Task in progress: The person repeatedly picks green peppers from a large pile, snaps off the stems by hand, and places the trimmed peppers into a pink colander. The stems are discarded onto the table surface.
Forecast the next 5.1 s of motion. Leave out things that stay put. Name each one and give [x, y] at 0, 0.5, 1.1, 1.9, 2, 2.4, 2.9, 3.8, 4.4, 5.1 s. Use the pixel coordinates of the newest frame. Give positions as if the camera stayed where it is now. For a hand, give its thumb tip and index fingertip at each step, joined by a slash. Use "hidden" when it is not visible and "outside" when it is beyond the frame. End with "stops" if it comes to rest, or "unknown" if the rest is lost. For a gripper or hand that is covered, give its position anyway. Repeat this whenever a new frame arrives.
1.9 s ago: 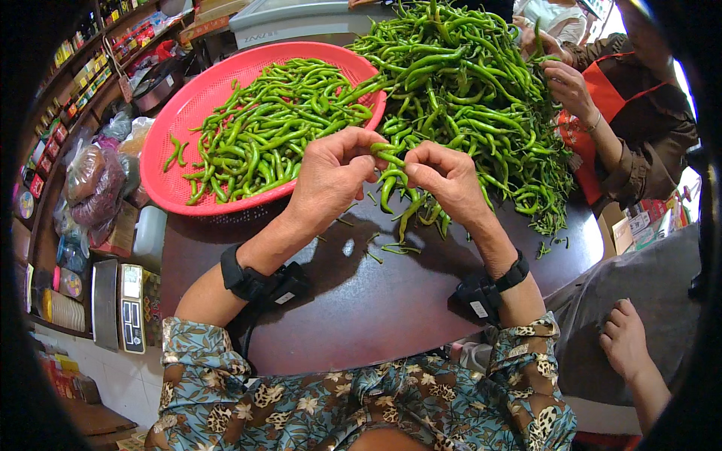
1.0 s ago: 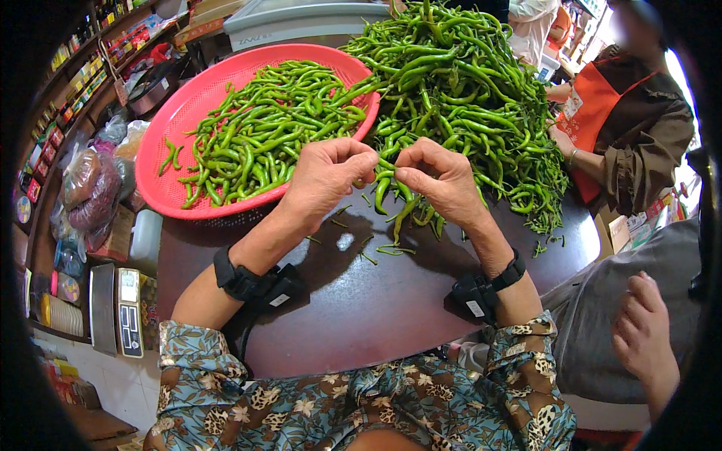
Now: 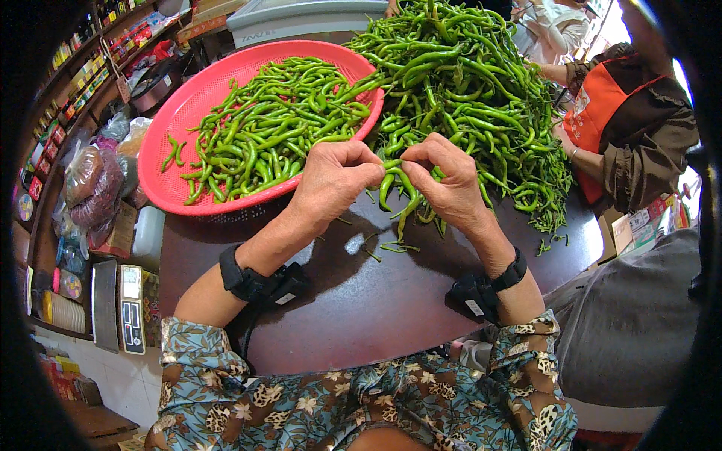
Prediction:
small green pepper: [389, 165] [387, 166] [390, 165] [379, 150] [370, 138] hidden hidden hidden hidden hidden
left hand: [381, 173]/[382, 176] [377, 166]/[379, 172] [383, 170]/[385, 178] [380, 160]/[383, 168] [352, 132]/[358, 136] [298, 92]/[301, 95] [288, 88]/[286, 81] [338, 119]/[346, 113] [353, 132]/[361, 132] [383, 163]/[385, 168]
right hand: [409, 168]/[410, 161] [404, 173]/[404, 163] [409, 165]/[411, 161] [414, 155]/[417, 152] [412, 155]/[415, 152] [412, 159]/[415, 157] [411, 164]/[411, 163] [406, 192]/[405, 187] [407, 184]/[404, 180] [407, 160]/[401, 147]

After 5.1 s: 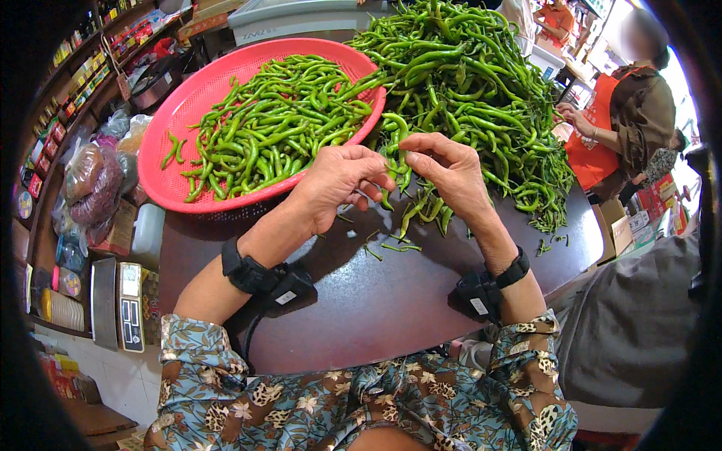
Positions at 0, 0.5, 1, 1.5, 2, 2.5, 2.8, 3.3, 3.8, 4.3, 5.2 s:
curved green pepper: [403, 167] [390, 142] [372, 140] [375, 149] [377, 157] [373, 163] [352, 149] [323, 134] [330, 139] [362, 191] [345, 176]
long wavy green pepper: hidden hidden hidden hidden hidden hidden hidden hidden [342, 87] [378, 153] [366, 149]
left hand: [385, 162]/[387, 167] [394, 167]/[391, 170] [381, 153]/[379, 157] [380, 148]/[379, 160] [378, 142]/[381, 150] [375, 146]/[377, 152] [341, 125]/[354, 136] [311, 118]/[322, 117] [328, 121]/[330, 120] [384, 162]/[382, 167] [359, 135]/[360, 147]
right hand: [410, 159]/[403, 147] [401, 166]/[395, 152] [405, 175]/[401, 160] [401, 174]/[402, 166] [398, 176]/[399, 170] [399, 177]/[397, 172] [404, 147]/[401, 142] [359, 120]/[360, 122] [366, 96]/[358, 83] [415, 153]/[399, 125] [406, 166]/[399, 150]

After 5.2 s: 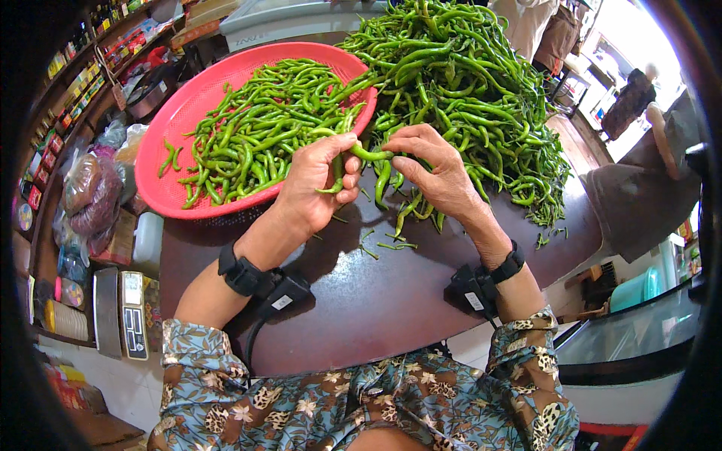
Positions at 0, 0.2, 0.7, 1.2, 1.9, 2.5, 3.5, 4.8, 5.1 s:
curved green pepper: [337, 176] [336, 175] [337, 177] [343, 182] [344, 172] [359, 129] [323, 96] [343, 182] [341, 178]
long wavy green pepper: [358, 149] [357, 152] [360, 155] [367, 156] [345, 139] [376, 154] [343, 132] hidden hidden
curved green pepper: hidden hidden hidden hidden hidden hidden [387, 148] [367, 160] [364, 155]
left hand: [350, 135]/[351, 147] [349, 135]/[354, 146] [351, 140]/[355, 149] [362, 144]/[363, 153] [341, 131]/[357, 134] [375, 147]/[382, 144] [325, 113]/[337, 109] [370, 138]/[374, 158] [362, 134]/[368, 152]
right hand: [398, 164]/[390, 148] [394, 167]/[391, 158] [400, 164]/[399, 157] [405, 159]/[408, 157] [373, 186]/[373, 184] [362, 197]/[369, 219] [389, 170]/[393, 197] [412, 134]/[396, 161] [384, 182]/[385, 171]

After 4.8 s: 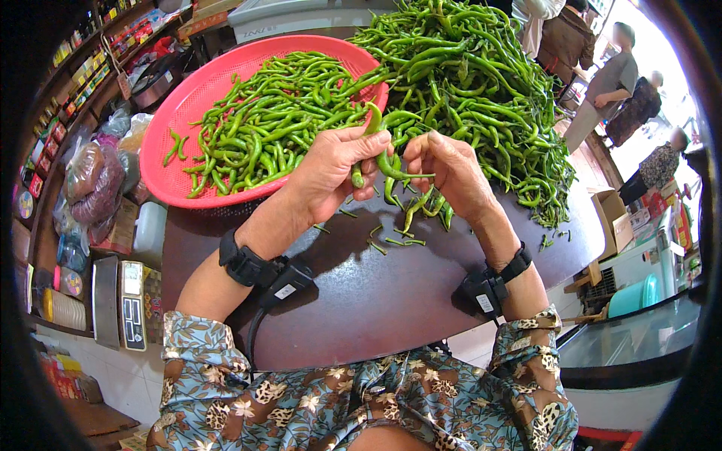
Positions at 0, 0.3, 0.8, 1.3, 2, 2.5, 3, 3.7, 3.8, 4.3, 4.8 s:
curved green pepper: [357, 176] [353, 172] [354, 172] [355, 172] [355, 183] [278, 67] hidden hidden hidden hidden hidden
curved green pepper: [381, 154] [377, 150] [377, 153] [377, 154] [382, 151] [271, 84] hidden hidden hidden hidden hidden
left hand: [385, 133]/[388, 153] [377, 129]/[382, 147] [378, 134]/[374, 150] [377, 132]/[378, 148] [380, 135]/[380, 148] [298, 75]/[293, 79] [288, 73]/[266, 63] [351, 101]/[352, 114] [352, 101]/[355, 114] [349, 101]/[353, 117] [354, 106]/[359, 128]
right hand: [426, 131]/[409, 158] [397, 178]/[398, 166] [401, 176]/[398, 169] [403, 174]/[405, 169] [418, 158]/[420, 158] [410, 155]/[411, 150] [394, 194]/[389, 185] [394, 195]/[391, 186] [396, 191]/[392, 180] [430, 146]/[429, 141] [416, 155]/[418, 151]

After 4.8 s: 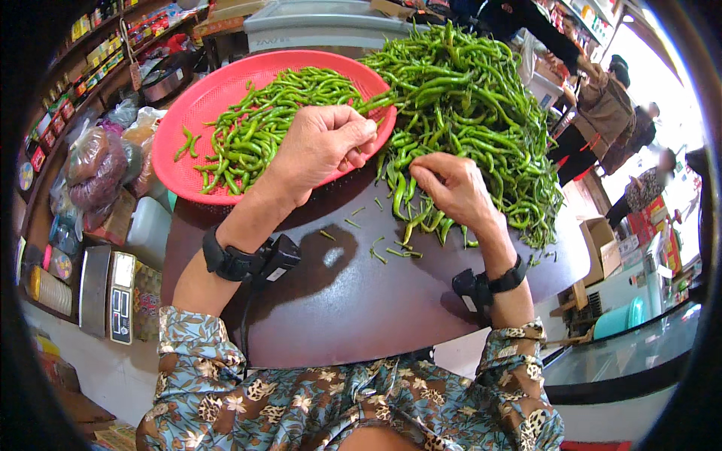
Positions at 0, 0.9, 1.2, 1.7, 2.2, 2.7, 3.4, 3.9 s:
green pepper with hooked tip: [398, 194] [398, 194] [398, 194] [398, 194] [398, 194] [408, 179] [411, 168] [380, 193]
left hand: [370, 124]/[372, 144] [374, 133]/[377, 149] [367, 152]/[369, 169] [380, 132]/[384, 142] [373, 132]/[378, 145] [377, 142]/[378, 156] [386, 153]/[393, 162] [383, 152]/[394, 157]
right hand: [418, 173]/[419, 170] [443, 180]/[441, 179] [446, 183]/[443, 180] [408, 189]/[406, 189] [395, 215]/[391, 207] [409, 191]/[404, 184] [409, 188]/[404, 177] [391, 233]/[385, 218]

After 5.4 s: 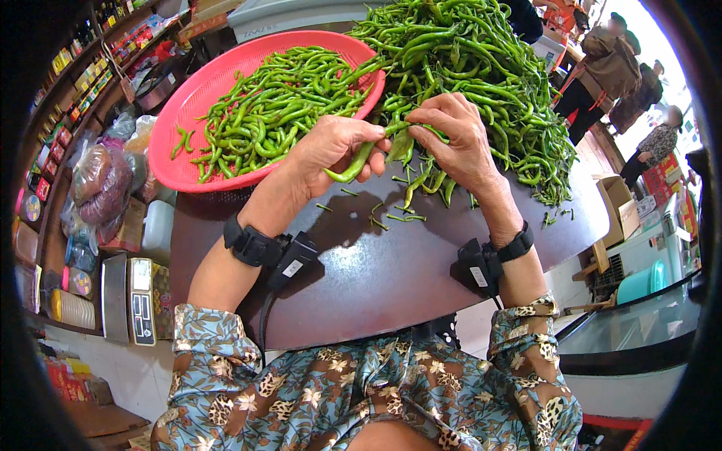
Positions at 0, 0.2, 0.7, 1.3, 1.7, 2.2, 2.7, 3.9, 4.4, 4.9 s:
green pepper with hooked tip: [357, 162] [355, 162] [358, 158] [360, 150] [351, 143] [345, 143] [354, 153] [388, 181] [381, 170] [353, 107]
left hand: [380, 128]/[384, 147] [379, 128]/[384, 150] [382, 130]/[386, 150] [379, 122]/[384, 142] [376, 120]/[379, 137] [374, 120]/[378, 137] [382, 129]/[383, 143] [398, 142]/[396, 163] [386, 129]/[389, 145] [337, 85]/[333, 94]
right hand: [415, 131]/[415, 120] [412, 134]/[411, 122] [413, 135]/[411, 124] [417, 132]/[417, 122] [415, 137]/[413, 128] [412, 140]/[410, 134] [416, 136]/[417, 130] stops

